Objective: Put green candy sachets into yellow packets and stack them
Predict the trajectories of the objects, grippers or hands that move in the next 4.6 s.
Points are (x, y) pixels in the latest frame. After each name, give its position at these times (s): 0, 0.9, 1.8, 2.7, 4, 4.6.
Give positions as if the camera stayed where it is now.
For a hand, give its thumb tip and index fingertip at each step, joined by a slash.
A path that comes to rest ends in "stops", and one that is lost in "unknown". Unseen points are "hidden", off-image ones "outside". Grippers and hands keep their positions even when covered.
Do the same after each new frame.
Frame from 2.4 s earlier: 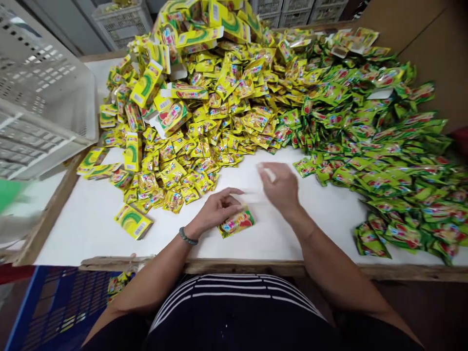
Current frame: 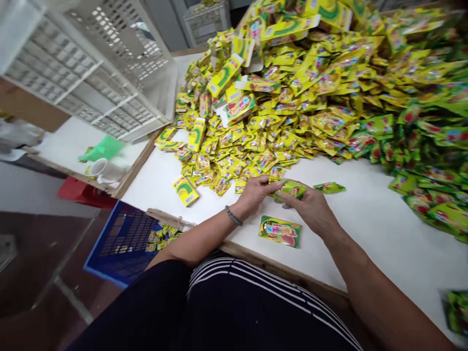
yellow and green candy box: (186, 191) (184, 180) (283, 189) (278, 187) (278, 191) (287, 239)
green and yellow candy sachets: (290, 190) (325, 182) (302, 178) hidden hidden hidden
green and yellow candy sachets: (329, 187) (329, 187) (329, 187) (329, 187) (329, 187) (335, 174)
left hand: (289, 182)/(275, 189) (196, 182)/(189, 173) (295, 199)/(288, 191) (290, 184)/(281, 171) (283, 175)/(277, 169) (271, 162)/(267, 162)
right hand: (276, 192)/(275, 186) (313, 179)/(316, 181) (299, 177)/(297, 177) (287, 181)/(282, 181) (286, 187)/(279, 176) (331, 174)/(326, 167)

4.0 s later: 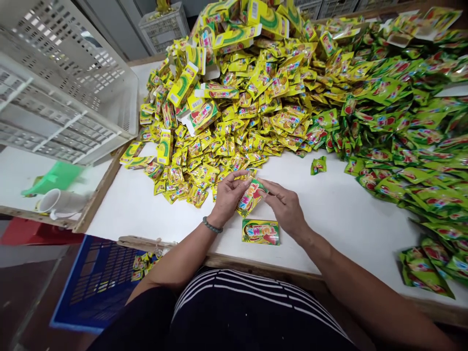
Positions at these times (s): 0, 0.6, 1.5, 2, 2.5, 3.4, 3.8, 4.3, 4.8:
yellow and green candy box: (250, 198) (262, 246) stops
green and yellow candy sachets: (319, 166) (301, 170) (269, 184) (275, 180) (277, 182) (279, 177) (267, 185) (264, 186) (278, 163)
left hand: (253, 181)/(248, 174) (242, 168)/(239, 169) (271, 184)/(261, 180) (273, 180)/(263, 182) (276, 187)/(266, 188) (245, 163)/(239, 167) (271, 195)/(266, 191) (271, 195)/(257, 184) (232, 157)/(223, 145)
right hand: (259, 191)/(252, 181) (299, 170)/(294, 163) (269, 182)/(269, 184) (274, 172)/(284, 179) (270, 181)/(277, 177) (273, 175)/(280, 181) (263, 184)/(269, 184) (260, 190)/(262, 191) (269, 159)/(274, 157)

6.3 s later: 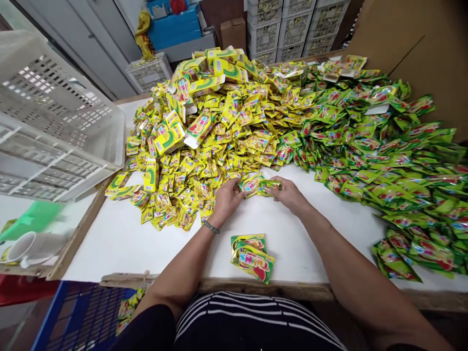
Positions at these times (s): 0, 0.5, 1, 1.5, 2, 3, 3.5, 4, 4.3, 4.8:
yellow and green candy box: (252, 185) (245, 202) (243, 200) (247, 203) (245, 203) stops
left hand: (246, 191)/(241, 181) (251, 200)/(248, 194) (247, 196)/(246, 194) (256, 204)/(254, 195) (253, 198)/(248, 190) (250, 195)/(245, 187) (252, 203)/(248, 200) (251, 202)/(244, 194) (252, 197)/(244, 191) (246, 194)/(244, 185)
right hand: (261, 187)/(266, 184) (261, 187)/(261, 186) (260, 190)/(261, 187) (256, 188)/(261, 184) (254, 186)/(252, 191) (249, 195)/(247, 201) (254, 199)/(255, 202) (248, 202)/(245, 197) (248, 196)/(248, 188) (247, 195)/(248, 195)

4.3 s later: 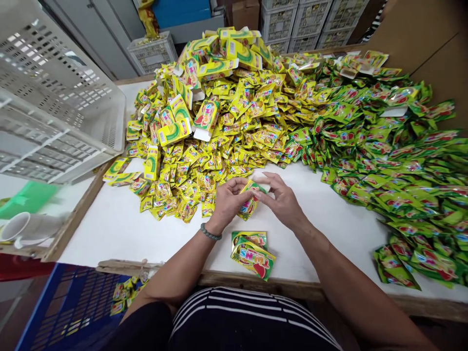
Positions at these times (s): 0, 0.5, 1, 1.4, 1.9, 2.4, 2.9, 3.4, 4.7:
left hand: (258, 193)/(249, 186) (252, 189)/(250, 179) (248, 190)/(240, 181) (250, 190)/(242, 182) (249, 188)/(243, 180) (254, 191)/(252, 185) (253, 193)/(247, 185) (252, 193)/(252, 186) (248, 188)/(246, 180)
right hand: (254, 191)/(254, 183) (253, 191)/(253, 190) (252, 192)/(253, 182) (250, 193)/(252, 174) (252, 192)/(253, 176) (250, 195)/(250, 181) (254, 192)/(251, 187) (255, 193)/(249, 190) (250, 196)/(243, 185)

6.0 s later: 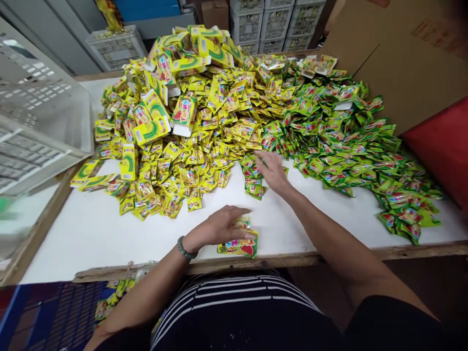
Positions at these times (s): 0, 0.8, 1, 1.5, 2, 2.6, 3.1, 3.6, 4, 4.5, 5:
yellow and green candy box: (151, 131) (151, 131) (151, 131) (151, 131) (151, 131) (151, 131) (151, 131) (149, 137) (209, 175) (227, 188) (227, 189)
green and yellow candy sachets: (254, 188) (234, 188) (233, 189) (240, 184) (232, 191) (232, 188) (236, 192) (239, 185) (245, 176) (245, 182) (238, 183)
left hand: (253, 236)/(252, 212) (234, 188)/(225, 189) (230, 186)/(224, 191) (208, 190)/(203, 189) (232, 202)/(228, 194) (229, 180)/(225, 193) (227, 182)/(219, 183) (155, 155)/(158, 134) (220, 186)/(216, 185) (236, 197)/(232, 193) (239, 196)/(236, 192)
right hand: (255, 162)/(252, 157) (229, 184)/(232, 183) (233, 183)/(234, 181) (239, 182)/(241, 183) (230, 189)/(233, 185) (232, 187)/(229, 176) (229, 194)/(231, 190) (234, 185)/(236, 181) (240, 175)/(242, 171) (241, 183)/(243, 180) (239, 181)/(238, 180)

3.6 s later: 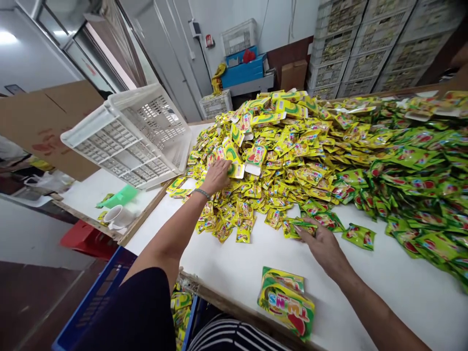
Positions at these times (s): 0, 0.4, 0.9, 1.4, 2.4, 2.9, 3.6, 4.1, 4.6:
yellow and green candy box: (230, 169) (275, 214) (289, 232) (289, 234) (286, 240) (286, 238) (279, 232) (286, 236) (283, 237)
green and yellow candy sachets: (301, 228) (310, 221) (309, 227) (300, 226) (300, 229) hidden hidden hidden hidden
left hand: (226, 179)/(232, 162) (278, 222)/(274, 219) (296, 242)/(290, 235) (299, 242)/(296, 235) (301, 249)/(300, 239) (297, 239)/(294, 230) (290, 229)/(281, 214) (297, 237)/(287, 220) (291, 233)/(289, 220)
right hand: (295, 227)/(297, 222) (304, 218)/(307, 213) (305, 227)/(306, 224) (301, 224)/(300, 222) (299, 232)/(302, 241) (291, 231)/(291, 243) (292, 225)/(288, 216) (293, 227)/(292, 225) (294, 232)/(291, 228)

